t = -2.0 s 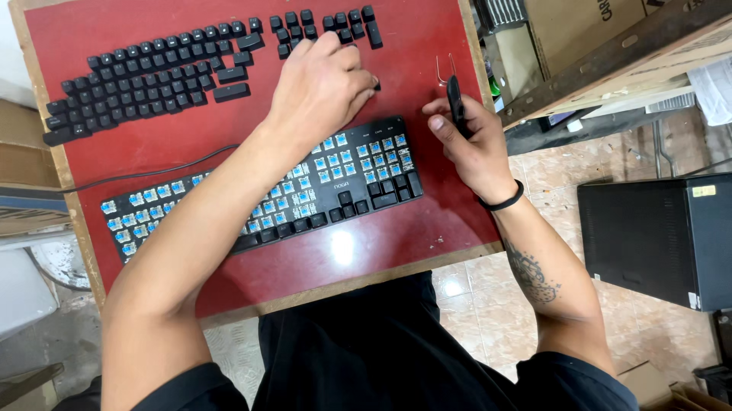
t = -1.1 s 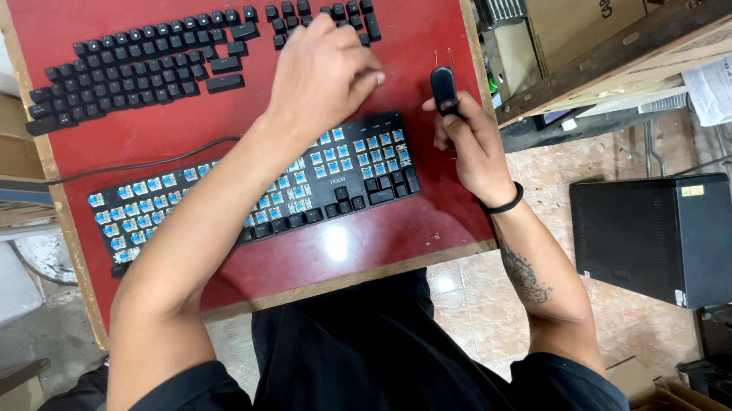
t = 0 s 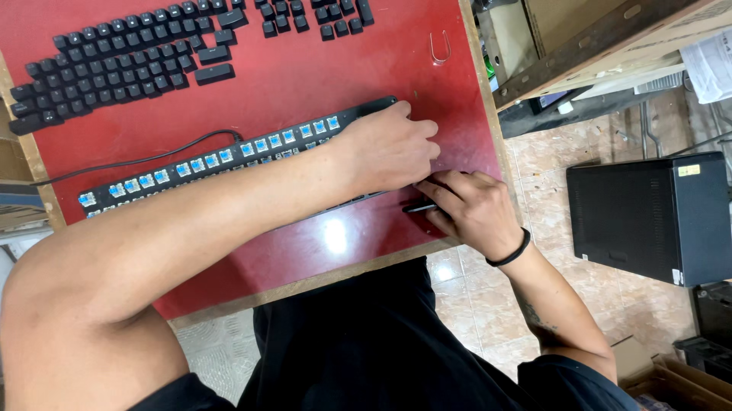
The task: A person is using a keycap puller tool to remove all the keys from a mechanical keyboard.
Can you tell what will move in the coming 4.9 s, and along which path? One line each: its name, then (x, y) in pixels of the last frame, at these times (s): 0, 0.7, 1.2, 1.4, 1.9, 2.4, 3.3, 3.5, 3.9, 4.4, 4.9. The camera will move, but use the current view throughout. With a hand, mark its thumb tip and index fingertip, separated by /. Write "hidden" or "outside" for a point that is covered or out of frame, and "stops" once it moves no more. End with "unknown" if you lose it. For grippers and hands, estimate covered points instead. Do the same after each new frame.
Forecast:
black-handled wire keycap puller: (423, 205) (449, 189) (466, 156) (457, 176) (466, 166) (459, 162) (427, 173) (420, 177) (423, 167) (440, 132) (420, 122)
long black keycap: (420, 167) (432, 164) (428, 146) (420, 165) (395, 148) (400, 143) (380, 125) (380, 124) (381, 125) (381, 120) (381, 116)
blue-stem key switch: hidden hidden hidden hidden (428, 168) (423, 166) (408, 166) stops
left hand: (419, 152)/(399, 171) (427, 157)/(419, 157) (425, 152)/(425, 135) (420, 164)/(421, 151) (392, 152)/(395, 152) (419, 166)/(404, 154) (398, 148)/(381, 126) (401, 149)/(385, 125) (401, 147)/(382, 128) (374, 128)/(373, 118) (365, 138)/(364, 110)
right hand: (424, 199)/(421, 189) (435, 188)/(429, 177) (423, 157)/(436, 149) (417, 172)/(431, 160) (421, 173)/(434, 162) (417, 163)/(429, 152) (421, 170)/(417, 168) (420, 175)/(418, 172) (421, 171)/(421, 165) (409, 167)/(421, 143) (384, 136)/(392, 117)

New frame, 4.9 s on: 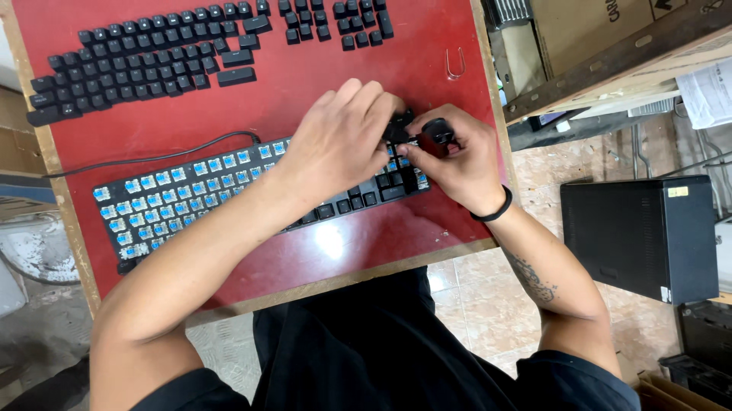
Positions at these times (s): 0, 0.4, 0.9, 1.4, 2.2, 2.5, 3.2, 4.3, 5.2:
black-handled wire keycap puller: (438, 134) (423, 55) (409, 57) (406, 53) (455, 123) (411, 166) (435, 124) (495, 93) (494, 95)
long black keycap: (399, 126) (405, 60) hidden hidden (396, 51) stops
small black keycap: (383, 180) (383, 180) (383, 180) (383, 180) (383, 180) (383, 180) (392, 171) (354, 86) (355, 56)
left hand: (382, 146)/(383, 119) (348, 149)/(350, 95) (340, 149)/(342, 89) (341, 152)/(344, 94) (360, 186)/(358, 159) (358, 190)/(361, 171) (363, 184)/(362, 166) (355, 102)/(347, 82) (349, 46)/(350, 51)
right hand: (401, 145)/(411, 127) (404, 72)/(422, 49) (402, 67)/(406, 58) (402, 63)/(406, 53) (445, 131)/(447, 123) (402, 173)/(399, 162) (424, 142)/(418, 132) (489, 103)/(492, 101) (489, 105)/(493, 103)

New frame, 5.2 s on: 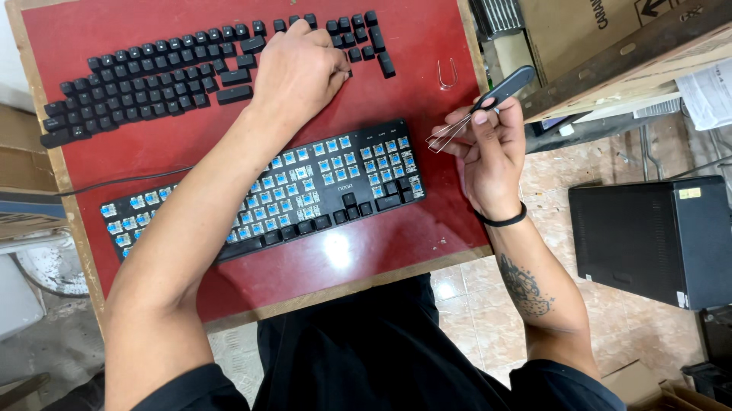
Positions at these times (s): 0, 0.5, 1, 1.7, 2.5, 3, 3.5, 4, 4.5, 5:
black-handled wire keycap puller: (483, 105) (451, 123) (409, 186) (449, 115) (428, 142) (442, 144) (451, 136) (459, 136) (459, 136) (423, 151)
small black keycap: (391, 187) (391, 187) (400, 178) (411, 166) (404, 153) (422, 154) (433, 148) (438, 146) (439, 147) (405, 170)
blue-stem key switch: hidden hidden hidden (402, 172) (404, 164) (405, 157) (391, 190) stops
left hand: (343, 62)/(343, 67) (369, 115)/(364, 103) (366, 177)/(375, 155) (393, 177)/(389, 156) (392, 144)/(391, 150) (395, 147)/(386, 166) (392, 191)/(391, 181) (391, 182)/(382, 184) (387, 186)/(380, 188) (396, 164)/(399, 159)
right hand: (479, 116)/(483, 113) (444, 137)/(449, 128) (398, 185)/(394, 178) (443, 134)/(442, 116) (402, 168)/(403, 145) (412, 166)/(417, 147) (418, 161)/(428, 148) (427, 157)/(432, 142) (427, 157)/(432, 142) (402, 176)/(415, 162)

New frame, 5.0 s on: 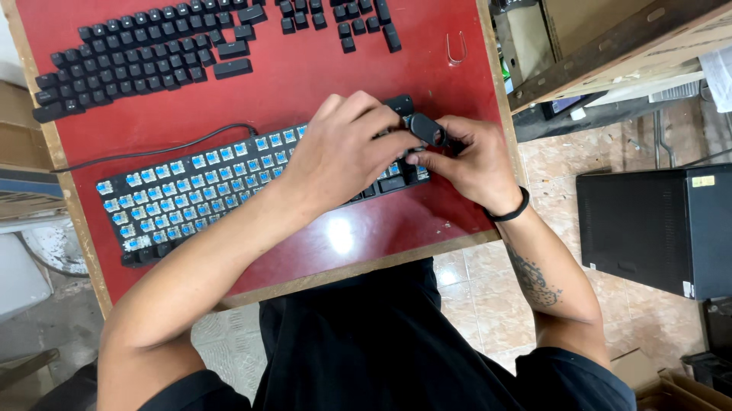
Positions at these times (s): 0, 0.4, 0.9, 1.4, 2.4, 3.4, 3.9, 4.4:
black-handled wire keycap puller: (429, 131) (453, 113) (456, 116) (462, 104) (445, 148) (450, 92) (455, 153) (485, 109)
small black keycap: (409, 151) (383, 94) (371, 65) (369, 58) (363, 43) stops
small black keycap: (408, 168) (408, 168) (408, 168) (408, 168) (408, 168) (397, 131) (391, 142) (393, 137)
left hand: (400, 143)/(403, 138) (387, 99)/(379, 98) (375, 63)/(368, 58) (368, 34)/(362, 34) (383, 184)/(386, 151) (394, 148)/(385, 132) (382, 156)/(383, 141) (388, 147)/(388, 132)
right hand: (406, 157)/(420, 142) (419, 142)/(425, 109) (427, 135)/(433, 118) (439, 124)/(439, 108) (420, 156)/(409, 153) (425, 108)/(414, 97) (423, 150)/(423, 160) (454, 125)/(463, 124)

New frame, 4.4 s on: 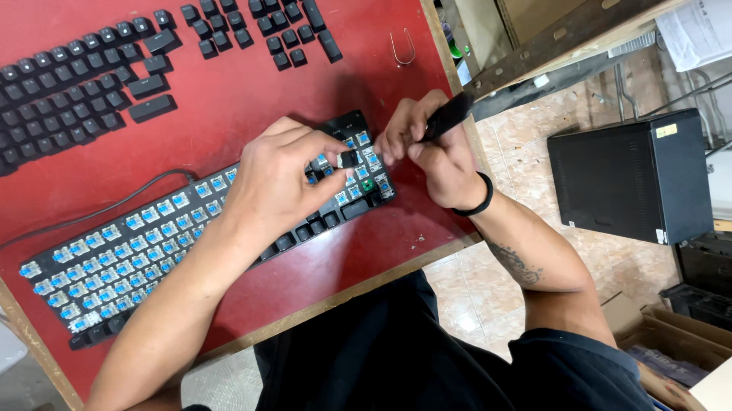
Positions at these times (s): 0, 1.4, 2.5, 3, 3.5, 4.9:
black-handled wire keycap puller: (440, 121) (400, 142) (423, 118) (411, 132) (416, 119) (422, 91)
small black keycap: (348, 159) (367, 156) (386, 128) (368, 156) (321, 104) (309, 54)
blue-stem key switch: (337, 161) (357, 167) hidden (366, 186) stops
left hand: (344, 169)/(341, 154) (357, 164)/(349, 161) (358, 178)/(352, 192) (366, 163)/(364, 153) (319, 100)/(314, 99) (327, 85)/(306, 72)
right hand: (410, 142)/(419, 140) (358, 163)/(361, 144) (378, 133)/(384, 122) (364, 174)/(384, 147) (367, 154)/(390, 137) (408, 110)/(389, 103)

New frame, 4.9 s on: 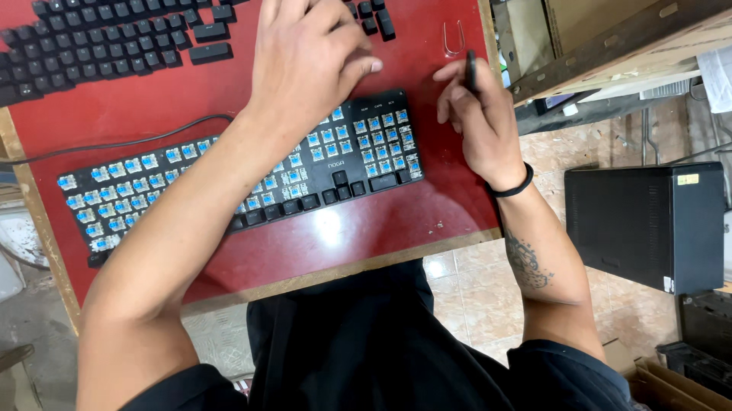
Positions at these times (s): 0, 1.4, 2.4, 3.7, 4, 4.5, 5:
black-handled wire keycap puller: (470, 78) (427, 174) (461, 130) (492, 154) (482, 151) (491, 158) (499, 158)
small black keycap: (404, 176) hidden (408, 169) (447, 144) (438, 155) (445, 162) (453, 160)
blue-stem key switch: hidden hidden (401, 175) hidden (431, 161) (406, 186) (404, 185)
left hand: (379, 61)/(362, 45) (382, 196)/(375, 178) (398, 191)/(391, 170) (400, 160)/(388, 154) (421, 150)/(412, 171) (407, 187)/(411, 182) (404, 179)/(395, 184)
right hand: (454, 93)/(436, 86) (413, 177)/(407, 167) (462, 137)/(463, 109) (432, 156)/(447, 147) (434, 164)/(448, 156) (431, 171)/(443, 161) (437, 168)/(451, 153)

